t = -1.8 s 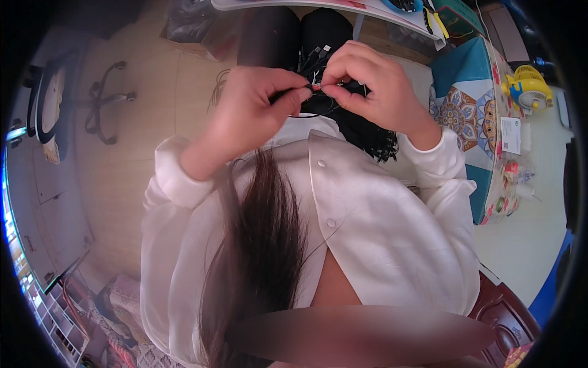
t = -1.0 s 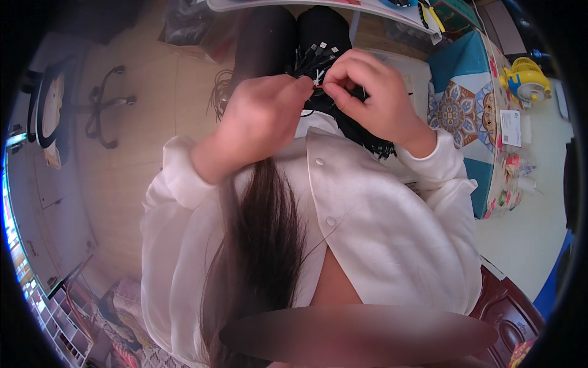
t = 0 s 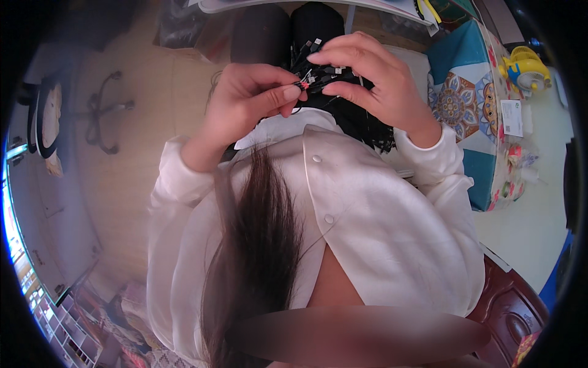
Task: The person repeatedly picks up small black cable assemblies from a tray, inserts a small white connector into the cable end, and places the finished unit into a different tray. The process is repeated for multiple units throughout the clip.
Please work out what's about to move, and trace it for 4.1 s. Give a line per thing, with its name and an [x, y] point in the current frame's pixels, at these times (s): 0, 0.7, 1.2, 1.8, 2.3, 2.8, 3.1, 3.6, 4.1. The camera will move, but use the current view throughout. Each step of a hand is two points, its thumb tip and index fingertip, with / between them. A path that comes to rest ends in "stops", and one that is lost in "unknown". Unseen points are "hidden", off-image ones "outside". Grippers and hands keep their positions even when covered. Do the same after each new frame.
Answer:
black multi-head cable assembly: [300, 85] [290, 80] [295, 86] [301, 92] [302, 88] [308, 101] [303, 84] [308, 91] [316, 91]
left hand: [297, 92]/[302, 92] [280, 80]/[292, 79] [285, 85]/[298, 85] [291, 89]/[301, 91] [292, 87]/[304, 86] [299, 101]/[310, 94] [295, 82]/[305, 82] [299, 91]/[311, 87] [302, 90]/[315, 85]
right hand: [326, 89]/[321, 67] [332, 66]/[327, 42] [315, 95]/[313, 71] [318, 91]/[317, 81] [323, 86]/[324, 73] [321, 96]/[316, 97] [325, 96]/[326, 78] [330, 91]/[327, 80] [331, 97]/[332, 82]

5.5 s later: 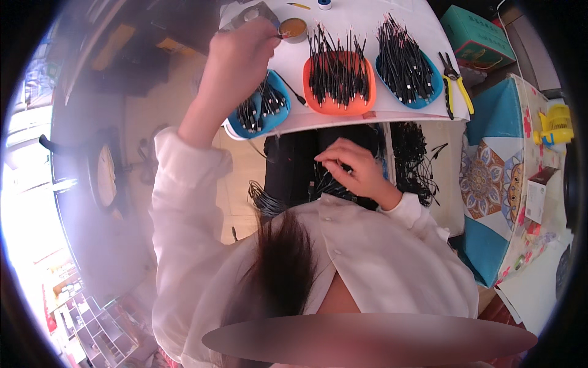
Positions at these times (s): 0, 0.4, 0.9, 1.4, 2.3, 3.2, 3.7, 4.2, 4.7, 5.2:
black multi-head cable assembly: [278, 36] [286, 33] [284, 35] [285, 35] [230, 32] [232, 32] [198, 46] [474, 209] [450, 161] hidden
left hand: [273, 43]/[274, 37] [284, 34]/[287, 29] [279, 34]/[280, 32] [278, 35]/[278, 34] [231, 24]/[230, 22] [233, 22]/[233, 20] [212, 19]/[212, 12] unknown
right hand: [330, 163]/[324, 158] [337, 158]/[330, 150] [336, 157]/[331, 151] [336, 161]/[330, 155] [337, 160]/[331, 154] [338, 160]/[331, 154] [337, 158]/[333, 155] [443, 235]/[480, 187] [449, 170]/[447, 171] [391, 156]/[388, 155]

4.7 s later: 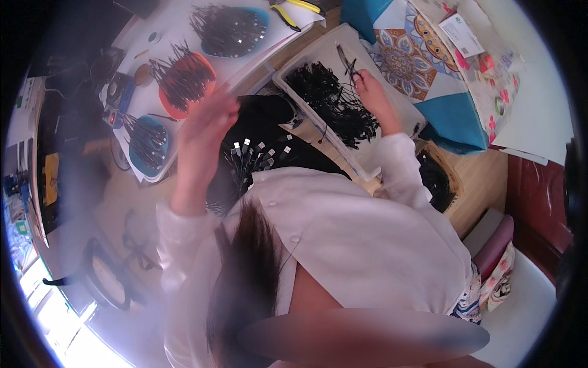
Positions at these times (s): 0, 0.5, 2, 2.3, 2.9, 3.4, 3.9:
black multi-head cable assembly: hidden hidden [155, 114] [176, 106] [161, 135] [164, 201] [182, 217]
left hand: [223, 116]/[224, 94] [149, 163]/[147, 161] [141, 114]/[146, 104] [165, 103]/[171, 93] [162, 138]/[169, 130] [155, 206]/[158, 194] [178, 224]/[180, 214]
right hand: [355, 75]/[356, 78] [275, 104]/[276, 105] [187, 73]/[193, 72] [183, 115]/[187, 108] [248, 9]/[253, 5] [174, 140]/[171, 131] [188, 217]/[186, 211]

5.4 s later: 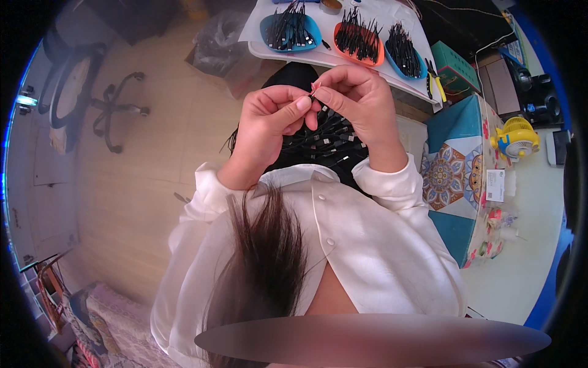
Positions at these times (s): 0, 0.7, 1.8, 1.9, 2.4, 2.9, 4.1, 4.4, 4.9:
black multi-head cable assembly: [311, 96] [314, 112] [201, 96] [200, 104] [231, 108] [272, 71] [326, 113] [327, 121] [324, 119]
left hand: [306, 98]/[315, 103] [308, 111]/[317, 116] [199, 96]/[206, 86] [198, 107]/[206, 100] [214, 84]/[224, 80] [273, 74]/[279, 69] [319, 110]/[330, 114] [324, 124]/[334, 125] [325, 122]/[335, 125]
right hand: [320, 95]/[320, 87] [325, 101]/[313, 100] [275, 121]/[281, 116] [286, 131]/[290, 128] [288, 153]/[292, 151] [307, 112]/[307, 101] [340, 98]/[326, 95] [333, 106]/[323, 103] [325, 108]/[326, 107]

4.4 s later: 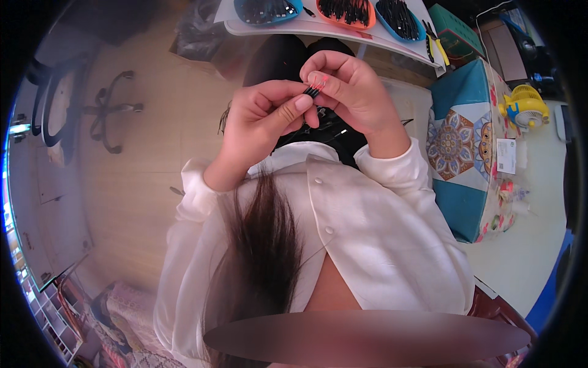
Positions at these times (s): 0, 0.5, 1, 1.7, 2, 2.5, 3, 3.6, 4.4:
black multi-head cable assembly: [311, 93] [309, 91] [308, 86] [294, 90] [298, 104] [300, 111] [301, 111] [316, 124] [302, 127]
left hand: [307, 97]/[319, 96] [309, 94]/[321, 96] [307, 88]/[316, 95] [290, 93]/[295, 103] [293, 105]/[296, 116] [293, 118]/[295, 119] [290, 118]/[295, 111] [301, 135]/[309, 124] [297, 131]/[304, 132]
right hand: [314, 75]/[305, 74] [307, 79]/[310, 78] [307, 77]/[317, 67] [351, 41]/[348, 37] [320, 107]/[309, 90] [321, 113]/[321, 103] [329, 114]/[328, 97] [322, 125]/[319, 133] [325, 135]/[321, 106]

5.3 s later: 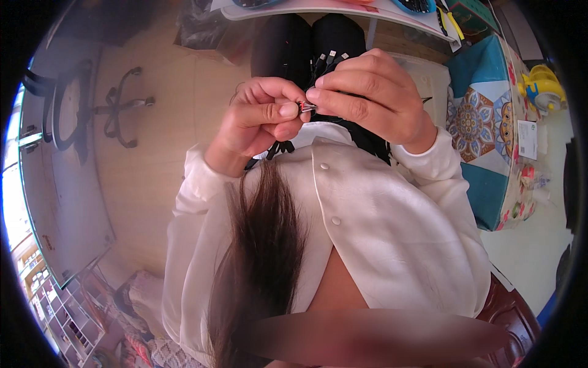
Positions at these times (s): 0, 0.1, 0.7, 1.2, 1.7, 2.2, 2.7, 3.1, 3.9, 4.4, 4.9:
black multi-head cable assembly: [301, 108] [302, 109] [311, 114] [312, 109] [318, 111] [306, 102] [323, 119] [316, 89] outside outside outside
left hand: [286, 106]/[300, 104] [287, 109]/[302, 105] [306, 116]/[319, 112] [298, 109]/[314, 103] [312, 114]/[321, 111] [293, 101]/[307, 105] [310, 115]/[325, 114] [309, 92]/[321, 87] outside outside outside
right hand: [329, 113]/[321, 96] [329, 116]/[321, 100] [331, 118]/[328, 106] [335, 122]/[334, 102] [328, 109]/[327, 113] [327, 108]/[325, 92] [330, 117]/[335, 113] [327, 93]/[325, 79] outside [329, 53]/[326, 48] [327, 56]/[324, 50]

